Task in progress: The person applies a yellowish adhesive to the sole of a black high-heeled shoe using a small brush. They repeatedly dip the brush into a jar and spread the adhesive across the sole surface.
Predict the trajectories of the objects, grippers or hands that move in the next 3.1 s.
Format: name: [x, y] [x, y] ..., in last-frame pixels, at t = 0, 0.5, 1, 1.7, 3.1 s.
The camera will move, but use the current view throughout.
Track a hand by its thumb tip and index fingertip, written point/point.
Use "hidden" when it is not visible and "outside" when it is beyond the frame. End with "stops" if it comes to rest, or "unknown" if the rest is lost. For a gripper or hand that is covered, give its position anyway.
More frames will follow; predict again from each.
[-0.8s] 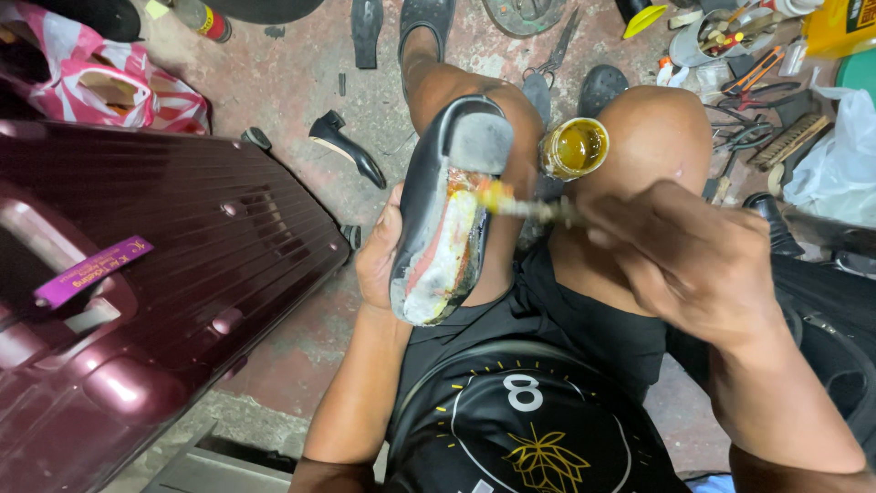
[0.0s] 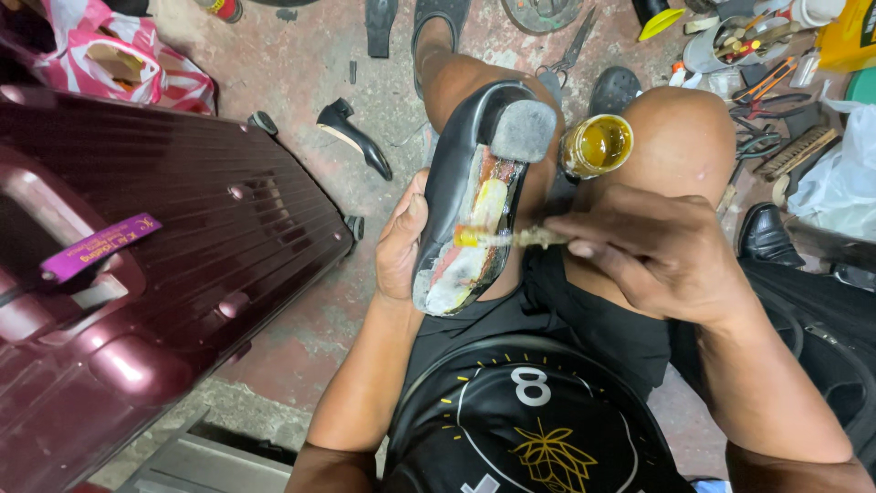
black heeled shoe with stripped sole: [476, 199] [476, 190] [460, 180] [451, 154] [481, 142]
small glue brush: [517, 237] [497, 281] [672, 168] [733, 216] [507, 236]
left hand: [411, 197]/[449, 183] [408, 188]/[449, 173] [393, 185]/[433, 150] [395, 163]/[423, 154] [413, 160]/[442, 143]
right hand: [576, 243]/[558, 217] [558, 288]/[540, 262] [740, 200]/[732, 185] [748, 230]/[719, 214] [559, 255]/[550, 232]

